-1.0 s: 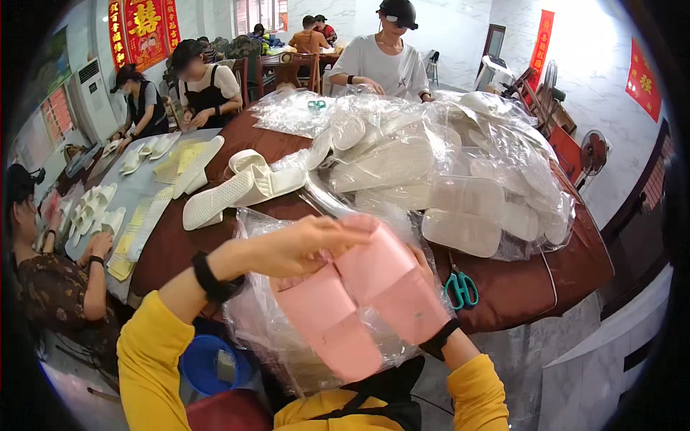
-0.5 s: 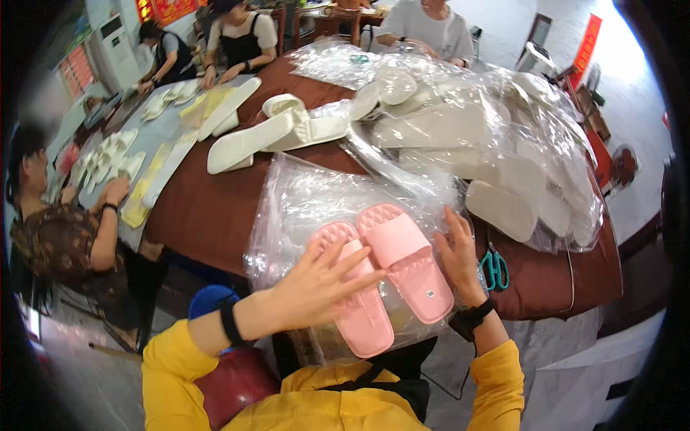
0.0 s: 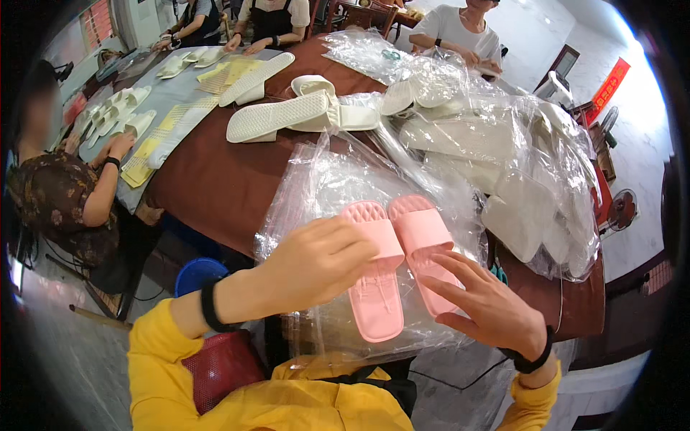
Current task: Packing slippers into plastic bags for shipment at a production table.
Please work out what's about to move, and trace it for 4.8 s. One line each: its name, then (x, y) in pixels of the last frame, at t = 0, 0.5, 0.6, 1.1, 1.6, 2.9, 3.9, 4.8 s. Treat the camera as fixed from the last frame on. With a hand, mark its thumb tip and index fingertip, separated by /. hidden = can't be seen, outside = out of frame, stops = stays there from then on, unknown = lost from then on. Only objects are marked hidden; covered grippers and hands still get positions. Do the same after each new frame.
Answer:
pink slipper: (373, 274) (373, 274) (373, 274) (373, 274) (373, 274) (363, 248) (352, 249) (352, 249)
pink slipper: (428, 253) (428, 253) (428, 253) (428, 253) (428, 253) (428, 253) (399, 257) (402, 257)
stack of clear plastic bags: (361, 248) (358, 244) (358, 245) (357, 250) (361, 246) (364, 233) (375, 238) (372, 238)
left hand: (366, 276)/(376, 252) (308, 302)/(305, 316) (313, 298)/(304, 310) (327, 217)/(323, 228) (312, 152)/(315, 152) (308, 200)/(297, 173) (307, 243)/(316, 196) (319, 250)/(320, 185)
right hand: (443, 316)/(431, 275) (334, 284)/(324, 259) (338, 282)/(332, 259) (359, 282)/(371, 269) (346, 295)/(346, 277) (340, 314)/(325, 273) (409, 274)/(417, 246) (479, 218)/(475, 205)

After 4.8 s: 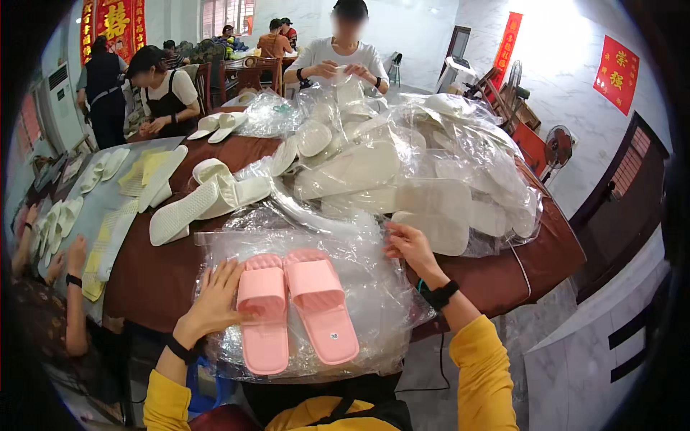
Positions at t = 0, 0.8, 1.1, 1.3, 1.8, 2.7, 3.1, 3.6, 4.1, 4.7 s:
thin white plastic tie: (385, 228) (398, 248) (523, 249) (565, 290) (399, 381) (326, 336) (307, 344) (293, 321) (312, 266) (289, 264)
left hand: (256, 318)/(237, 262) (302, 325)/(305, 287) (304, 323)/(307, 288) (297, 322)/(299, 289) (375, 386)/(381, 368) (283, 383)/(276, 380) (284, 392)/(279, 391) (274, 367)/(268, 366) (290, 332)/(281, 333) (284, 327)/(277, 321)
right hand: (393, 237)/(387, 225) (406, 232)/(404, 234) (531, 256)/(531, 246) (585, 300)/(581, 281) (428, 381)/(428, 370) (387, 314)/(375, 306) (344, 321)/(335, 316) (341, 321)/(322, 298) (344, 256)/(335, 253) (313, 244)/(308, 235)

